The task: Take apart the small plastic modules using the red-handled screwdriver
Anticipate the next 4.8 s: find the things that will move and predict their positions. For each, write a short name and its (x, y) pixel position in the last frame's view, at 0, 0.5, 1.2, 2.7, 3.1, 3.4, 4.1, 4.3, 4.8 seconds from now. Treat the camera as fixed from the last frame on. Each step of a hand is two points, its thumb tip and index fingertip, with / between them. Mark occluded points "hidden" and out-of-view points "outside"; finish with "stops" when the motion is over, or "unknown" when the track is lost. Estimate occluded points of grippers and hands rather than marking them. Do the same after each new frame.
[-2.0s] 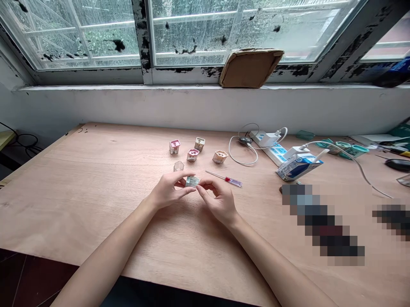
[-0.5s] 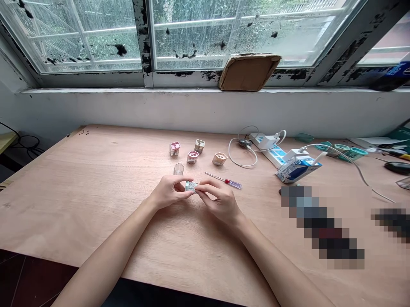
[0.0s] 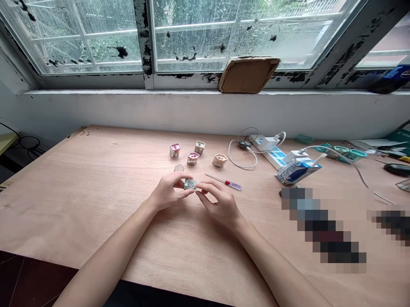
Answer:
small teal plastic module: (190, 185) (191, 184) (191, 185) (191, 185) (191, 184) (187, 180) (184, 178) (186, 178) (189, 180)
red-handled screwdriver: (227, 182) (227, 182) (227, 182) (227, 182) (227, 182) (227, 182) (227, 184) (228, 198) (208, 212)
left hand: (194, 191)/(194, 179) (194, 189)/(195, 180) (193, 188)/(195, 180) (192, 188)/(195, 179) (192, 188)/(195, 179) (188, 185)/(191, 175) (187, 183)/(186, 174) (190, 184)/(187, 176) (193, 186)/(190, 177)
right hand: (199, 191)/(194, 188) (199, 190)/(197, 189) (198, 189)/(197, 188) (198, 189)/(196, 190) (199, 189)/(196, 189) (202, 185)/(201, 185) (240, 187)/(236, 187) (240, 201)/(237, 201) (217, 221)/(208, 214)

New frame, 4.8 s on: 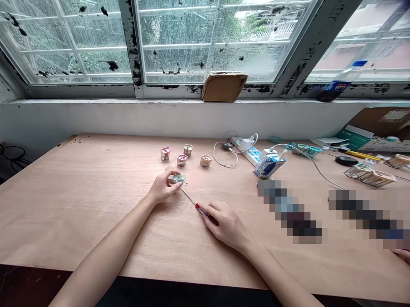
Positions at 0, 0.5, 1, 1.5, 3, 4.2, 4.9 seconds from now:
small teal plastic module: (179, 179) (182, 177) (185, 179) (185, 179) (186, 181) (190, 189) (193, 190)
red-handled screwdriver: (197, 206) (211, 188) (209, 185) (210, 185) (215, 191) (221, 201) (220, 203)
left hand: (183, 184)/(180, 176) (186, 182)/(183, 176) (189, 184)/(186, 176) (188, 184)/(186, 176) (191, 186)/(187, 178) (193, 194)/(191, 187) (196, 195)/(194, 188)
right hand: (204, 213)/(197, 209) (219, 190)/(214, 189) (217, 186)/(211, 186) (216, 185)/(210, 186) (222, 191)/(216, 192) (228, 203)/(222, 203) (228, 205)/(221, 205)

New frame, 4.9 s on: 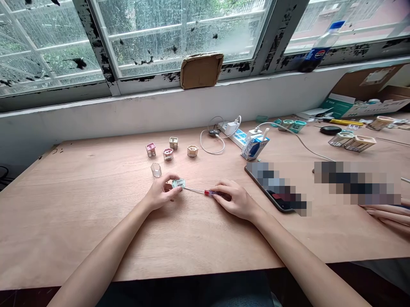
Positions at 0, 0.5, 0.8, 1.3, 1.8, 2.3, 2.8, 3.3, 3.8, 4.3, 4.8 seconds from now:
red-handled screwdriver: (205, 193) (206, 193) (206, 194) (206, 195) (210, 193) (210, 192) (209, 193) (209, 192) (209, 193) (218, 175) (207, 162)
right hand: (214, 193)/(208, 194) (214, 193)/(210, 196) (214, 194)/(210, 196) (215, 194)/(210, 197) (217, 192)/(211, 193) (217, 192)/(211, 194) (216, 192)/(211, 195) (214, 192)/(212, 194) (215, 192)/(212, 193) (223, 177)/(222, 174) (211, 154)/(213, 154)

